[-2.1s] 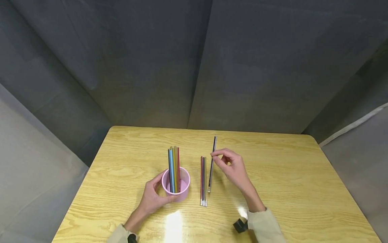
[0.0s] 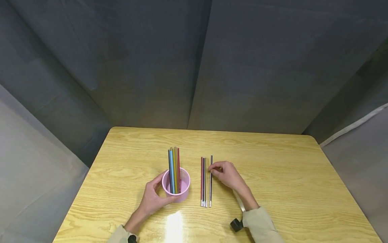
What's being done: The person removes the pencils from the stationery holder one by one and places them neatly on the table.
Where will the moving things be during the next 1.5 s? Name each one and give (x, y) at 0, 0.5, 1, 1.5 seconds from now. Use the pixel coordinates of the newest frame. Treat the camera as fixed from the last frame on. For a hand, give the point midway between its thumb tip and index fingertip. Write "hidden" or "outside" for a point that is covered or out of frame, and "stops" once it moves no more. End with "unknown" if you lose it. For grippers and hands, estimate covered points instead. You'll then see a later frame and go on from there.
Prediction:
right hand: (215, 169) (214, 169) (214, 167) (207, 164)

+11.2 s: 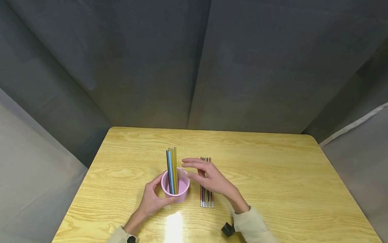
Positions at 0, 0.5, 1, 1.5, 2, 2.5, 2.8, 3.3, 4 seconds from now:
yellow pencil: (176, 170) (176, 170) (176, 170) (180, 170) (184, 169) (187, 167) (190, 165) (199, 159) (205, 160)
right hand: (191, 169) (184, 172) (184, 171) (186, 169) (190, 168) (193, 165) (197, 162) (207, 155) (211, 154)

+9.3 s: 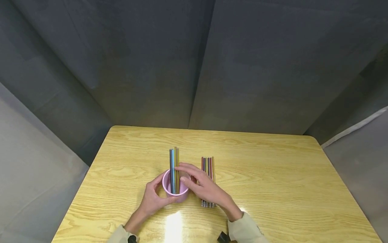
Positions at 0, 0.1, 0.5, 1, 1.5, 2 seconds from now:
yellow pencil: (178, 171) (179, 171) (181, 171) (183, 171) (185, 170) (189, 167)
right hand: (185, 172) (185, 172) (186, 171) (188, 170) (191, 169) (195, 165)

